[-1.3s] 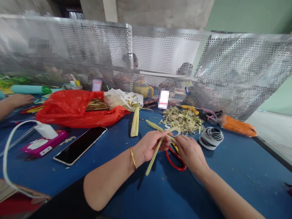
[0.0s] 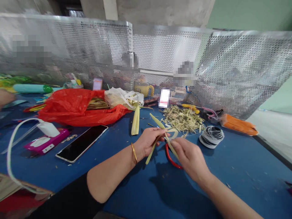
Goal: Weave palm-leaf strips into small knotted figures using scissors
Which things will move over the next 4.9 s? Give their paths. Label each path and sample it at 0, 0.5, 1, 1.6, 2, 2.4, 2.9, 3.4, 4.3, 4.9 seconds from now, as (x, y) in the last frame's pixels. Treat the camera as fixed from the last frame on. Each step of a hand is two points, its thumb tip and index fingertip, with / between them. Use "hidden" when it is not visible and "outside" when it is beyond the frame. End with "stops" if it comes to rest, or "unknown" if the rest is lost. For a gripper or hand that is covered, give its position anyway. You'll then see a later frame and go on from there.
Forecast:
woven palm-leaf strip figure: (165, 133) (167, 140) (166, 131) (165, 134) (179, 168) (168, 141) (163, 138) (167, 141) (166, 132) (175, 140)
left hand: (169, 131)/(168, 134) (171, 138)/(169, 140) (167, 131)/(168, 133) (168, 136)/(169, 137) (186, 169)/(181, 174) (170, 140)/(173, 144) (165, 134)/(170, 135) (172, 133)/(175, 139) (170, 135)/(169, 135) (176, 145)/(174, 143)
right hand: (174, 142)/(173, 149) (174, 139)/(175, 146) (189, 132)/(183, 126) (173, 146)/(176, 153) (174, 138)/(175, 146) (179, 139)/(178, 142) (170, 148)/(169, 152) (169, 150)/(165, 150) (174, 139)/(173, 143) (179, 137)/(178, 142)

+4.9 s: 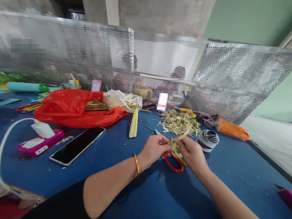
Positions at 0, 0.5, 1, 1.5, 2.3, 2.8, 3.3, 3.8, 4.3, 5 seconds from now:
woven palm-leaf strip figure: (172, 144) (169, 142) (166, 142) (168, 142) (169, 145) (169, 144) (169, 146) (172, 147) (176, 147) (170, 143)
left hand: (173, 148)/(171, 146) (171, 144)/(170, 142) (168, 144)/(166, 140) (169, 147)/(167, 143) (169, 148)/(168, 144) (170, 148)/(168, 142) (171, 148)/(172, 152) (169, 150)/(175, 152) (175, 153)/(178, 157) (176, 148)/(172, 151)
right hand: (177, 140)/(175, 145) (173, 142)/(172, 148) (176, 149)/(171, 148) (179, 137)/(179, 147) (173, 147)/(179, 157) (170, 144)/(176, 156) (170, 144)/(171, 146) (173, 142)/(176, 147) (194, 130)/(192, 133) (176, 140)/(176, 145)

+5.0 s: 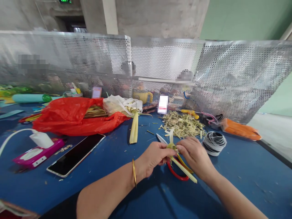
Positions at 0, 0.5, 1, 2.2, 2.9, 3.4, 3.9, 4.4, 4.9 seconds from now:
woven palm-leaf strip figure: (172, 148) (173, 149) (165, 141) (166, 142) (164, 140) (176, 158) (169, 149) (176, 154) (170, 146)
left hand: (179, 153)/(174, 157) (179, 155)/(175, 159) (173, 144)/(170, 149) (171, 140)/(169, 144) (168, 133)/(169, 143) (185, 162)/(180, 174) (175, 140)/(176, 154) (180, 156)/(177, 163) (171, 141)/(176, 148)
right hand: (178, 144)/(179, 150) (181, 141)/(183, 149) (166, 160)/(162, 157) (175, 147)/(179, 157) (177, 148)/(179, 156) (174, 149)/(177, 158) (191, 134)/(189, 144) (179, 142)/(183, 153) (192, 138)/(188, 136)

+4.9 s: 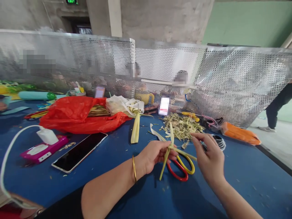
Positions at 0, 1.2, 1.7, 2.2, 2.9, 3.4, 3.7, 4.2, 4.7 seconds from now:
woven palm-leaf strip figure: (171, 147) (165, 144) (165, 142) (172, 151) (170, 154) (175, 155) (170, 147) (175, 153) (172, 148)
left hand: (172, 142)/(177, 149) (173, 143)/(170, 147) (172, 139)/(168, 145) (180, 149)/(175, 159) (176, 164)/(173, 175) (180, 154)/(180, 166) (175, 145)/(175, 153) (178, 149)/(179, 160) (179, 150)/(178, 152)
right hand: (193, 140)/(189, 138) (175, 150)/(178, 159) (177, 149)/(183, 162) (177, 145)/(177, 153) (173, 153)/(173, 157) (184, 145)/(181, 147) (175, 152)/(181, 162) (179, 145)/(179, 155) (186, 143)/(185, 150)

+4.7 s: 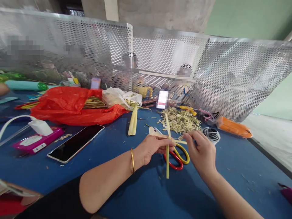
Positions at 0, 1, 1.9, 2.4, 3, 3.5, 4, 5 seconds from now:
woven palm-leaf strip figure: (169, 140) (168, 130) (168, 138) (167, 141) (167, 143) (167, 142) (166, 141) (168, 141)
left hand: (175, 142)/(174, 143) (163, 133)/(168, 130) (171, 136)/(174, 140) (170, 138)/(171, 148) (169, 143)/(172, 149) (172, 138)/(172, 142) (174, 141)/(172, 144) (176, 144)/(175, 145)
right hand: (182, 135)/(181, 142) (175, 138)/(176, 147) (171, 143)/(169, 148) (184, 133)/(182, 137) (175, 144)/(175, 146) (171, 146)/(171, 150) (164, 156)/(158, 154) (169, 147)/(168, 152)

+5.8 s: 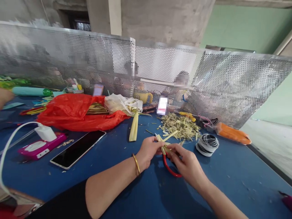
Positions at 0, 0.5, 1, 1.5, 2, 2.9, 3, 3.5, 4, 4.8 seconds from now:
woven palm-leaf strip figure: (163, 144) (168, 146) (172, 148) (167, 144) (167, 146) (170, 147) (170, 147) (171, 148) (177, 164) (171, 151)
left hand: (168, 142)/(164, 142) (171, 149)/(173, 150) (179, 154)/(176, 151) (168, 145)/(166, 144) (169, 144)/(167, 144) (171, 149)/(170, 147) (171, 149)/(171, 147) (171, 151)/(173, 151) (171, 165)/(177, 167) (175, 153)/(171, 161)
right hand: (171, 151)/(167, 149) (174, 149)/(170, 150) (175, 145)/(178, 153) (178, 148)/(175, 142) (177, 150)/(171, 151) (175, 147)/(181, 158) (175, 147)/(180, 158) (173, 150)/(176, 151) (176, 146)/(178, 153) (180, 141)/(180, 148)

